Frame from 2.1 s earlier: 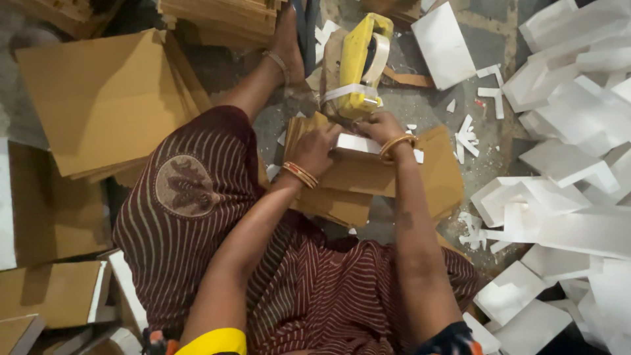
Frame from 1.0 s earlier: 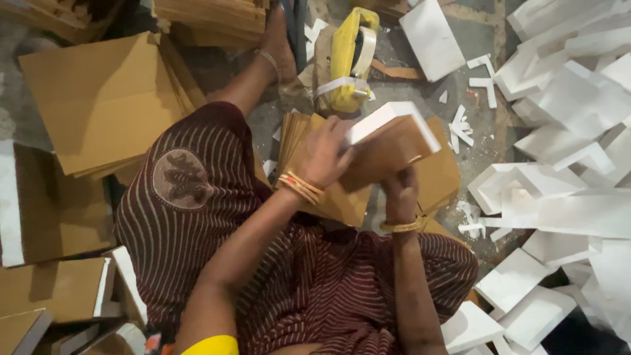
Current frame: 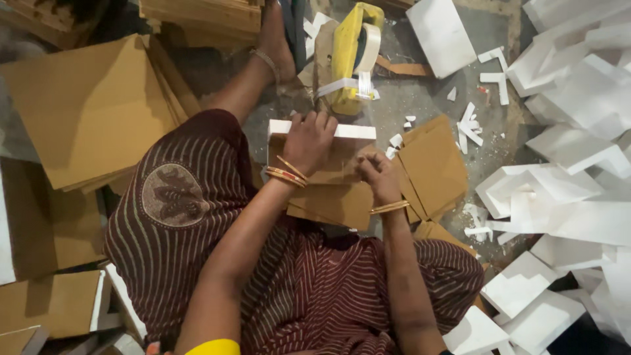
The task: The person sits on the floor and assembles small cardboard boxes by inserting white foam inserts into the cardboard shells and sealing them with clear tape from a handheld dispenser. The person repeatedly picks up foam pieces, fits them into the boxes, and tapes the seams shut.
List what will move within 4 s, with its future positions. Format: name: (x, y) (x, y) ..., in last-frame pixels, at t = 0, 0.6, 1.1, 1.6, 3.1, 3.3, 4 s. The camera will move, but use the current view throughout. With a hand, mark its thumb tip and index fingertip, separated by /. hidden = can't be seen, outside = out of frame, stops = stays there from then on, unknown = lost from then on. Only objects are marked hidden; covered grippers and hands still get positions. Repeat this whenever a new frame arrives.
foam corner piece lined with cardboard: (323, 150) (323, 148) (324, 149) (328, 149) (353, 169) (352, 163) (368, 162)
left hand: (328, 137)/(330, 127) (331, 138)/(335, 127) (328, 137)/(333, 127) (332, 142)/(338, 129) (318, 153)/(329, 128) (330, 150)/(337, 128) (361, 150)/(343, 135)
right hand: (361, 161)/(358, 160) (375, 139)/(375, 131) (365, 103)/(361, 108) (361, 117)/(358, 116) (374, 90)/(370, 92) (372, 136)/(368, 134) (345, 164)/(342, 155)

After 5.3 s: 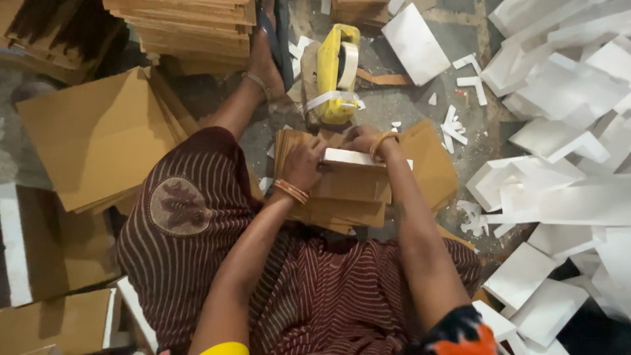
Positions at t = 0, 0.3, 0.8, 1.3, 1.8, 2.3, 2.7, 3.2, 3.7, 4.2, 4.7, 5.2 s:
foam corner piece lined with cardboard: (355, 173) (357, 173) (354, 176) (376, 174) (369, 49) hidden hidden hidden hidden hidden hidden hidden
white L-shaped foam piece: (562, 201) (562, 201) (562, 201) (562, 201) (562, 201) (562, 201) (562, 201) (608, 196) (363, 197) (344, 188) (326, 171) (323, 174)
left hand: (332, 167)/(327, 151) (332, 165)/(325, 152) (350, 172)/(346, 133) (338, 168)/(325, 130) (321, 171)/(316, 151) (316, 187)/(314, 161) (322, 194)/(319, 165) (326, 193)/(328, 157) (319, 159)/(333, 137) (353, 171)/(342, 155) (320, 161)/(327, 146) (324, 165)/(331, 147)
right hand: (344, 150)/(347, 145) (367, 144)/(376, 135) (373, 178)/(370, 157) (410, 184)/(415, 161) (402, 161)/(410, 149) (387, 165)/(402, 135) (575, 271)/(582, 279) (579, 209)/(599, 214) (350, 226)/(349, 211) (319, 223)/(324, 194) (303, 203)/(306, 181) (346, 188)/(347, 177)

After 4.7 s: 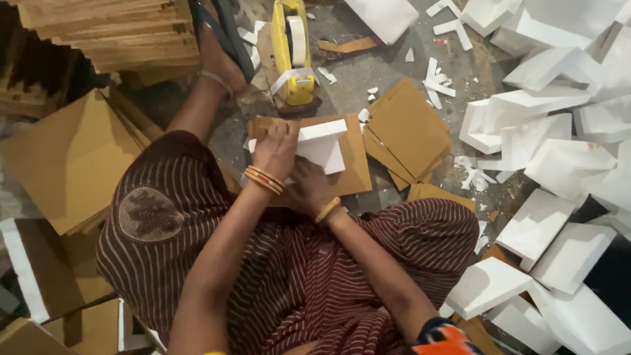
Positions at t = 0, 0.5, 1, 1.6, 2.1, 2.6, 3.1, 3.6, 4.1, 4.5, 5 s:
white L-shaped foam piece: (304, 150) (304, 153) (301, 151) (303, 149) (299, 156) (291, 143) (304, 141) (302, 137) (295, 139) (284, 138) (273, 134)
small brown cardboard sheet: (409, 126) (409, 126) (411, 119) (411, 114) (288, 190) (277, 172) (295, 165) (303, 157) (291, 163) (284, 161) (269, 156)
left hand: (290, 141)/(293, 124) (292, 144)/(292, 124) (295, 148)/(287, 133) (300, 147)/(292, 133) (294, 146)/(296, 121) (293, 150)/(289, 126) (285, 144)/(285, 134) (289, 150)/(274, 130) (272, 147)/(258, 125) (275, 143)/(274, 130) (275, 142)/(271, 126)
right hand: (284, 187)/(283, 164) (333, 163)/(335, 151) (416, 135)/(441, 115) (431, 133)/(448, 116) (339, 181)/(335, 177) (310, 156)/(308, 137) (326, 152)/(330, 131) (323, 146)/(334, 130) (319, 145)/(335, 134) (323, 147)/(325, 134) (310, 66)/(309, 67)

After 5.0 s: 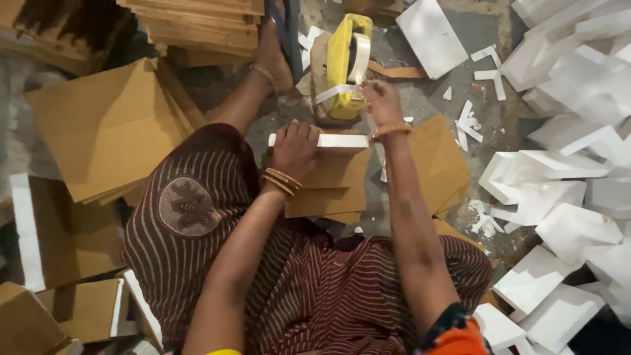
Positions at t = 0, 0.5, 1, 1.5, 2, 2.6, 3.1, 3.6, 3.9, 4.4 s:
white L-shaped foam piece: (319, 144) (319, 143) (322, 143) (321, 142) (332, 155) (350, 156) (350, 150) (371, 151) (376, 153) (375, 148)
small brown cardboard sheet: (321, 167) (321, 168) (323, 167) (322, 167) (326, 179) (340, 179) (345, 175) (361, 173) stops
left hand: (311, 150)/(314, 134) (314, 151)/(314, 136) (310, 148)/(316, 133) (311, 154)/(315, 133) (324, 151)/(333, 134) (304, 154)/(314, 134) (322, 152)/(330, 137) (343, 154)/(342, 136) (336, 159)/(339, 138) (333, 159)/(333, 140)
right hand: (362, 87)/(359, 87) (354, 159)/(352, 160) (378, 134)/(375, 125) (350, 126)/(350, 125) (375, 139)/(376, 135) (396, 151)/(389, 134) (368, 131)/(366, 127) (343, 167)/(340, 162) (350, 169)/(348, 163) (352, 118)/(350, 122)

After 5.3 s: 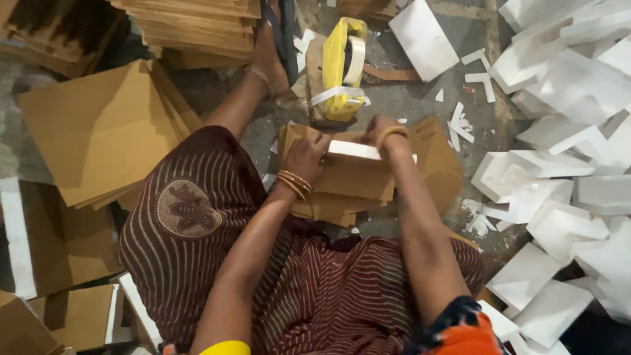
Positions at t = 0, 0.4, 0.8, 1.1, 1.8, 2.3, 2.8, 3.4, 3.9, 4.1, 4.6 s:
white L-shaped foam piece: (367, 154) (361, 147) (334, 141) (313, 144) (311, 142) (315, 144) (314, 141) (320, 150) (322, 151) (340, 154) (348, 155)
small brown cardboard sheet: (355, 177) (356, 178) (348, 164) (319, 167) (316, 165) (320, 169) (318, 165) (317, 173) (319, 176) (330, 177) (338, 177)
left hand: (328, 158)/(327, 143) (342, 160)/(333, 128) (332, 152)/(335, 131) (319, 143)/(324, 133) (319, 141)/(322, 130) (320, 146)/(325, 132) (322, 150)/(326, 130) (325, 154)/(335, 138) (327, 158)/(334, 146) (302, 153)/(311, 136) (305, 159)/(316, 137)
right hand: (357, 138)/(369, 135) (384, 166)/(392, 153) (361, 185)/(363, 171) (379, 117)/(373, 114) (348, 163)/(345, 158) (352, 159)/(358, 158) (358, 119)/(353, 120) (353, 144)/(348, 140) (352, 172)/(355, 154) (364, 170)/(369, 151) (358, 93)/(354, 94)

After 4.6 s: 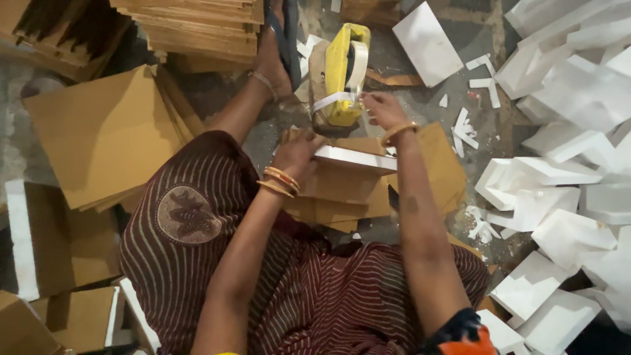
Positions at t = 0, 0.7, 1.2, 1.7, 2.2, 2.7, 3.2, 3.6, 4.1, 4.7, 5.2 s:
white L-shaped foam piece: (355, 160) (370, 154) (374, 155) (373, 153) (367, 163) (366, 170) (447, 154) (430, 155) hidden hidden hidden
small brown cardboard sheet: (345, 181) (359, 174) (362, 175) (360, 178) (359, 183) (361, 190) (460, 162) (439, 156) hidden hidden hidden
left hand: (313, 163)/(324, 142) (330, 155)/(337, 132) (338, 159)/(338, 139) (329, 156)/(333, 141) (331, 162)/(336, 149) (331, 170)/(339, 152) (331, 177)/(331, 157) (335, 183)/(332, 165) (327, 184)/(328, 172) (329, 179)/(327, 169) (331, 178)/(331, 165)
right hand: (366, 98)/(361, 98) (341, 165)/(338, 162) (348, 177)/(349, 175) (347, 121)/(344, 123) (342, 149)/(346, 144) (385, 188)/(394, 162) (458, 192)/(461, 187) (444, 193)/(451, 189) (326, 186)/(334, 166) (496, 217)/(526, 195) (535, 228)/(550, 217)

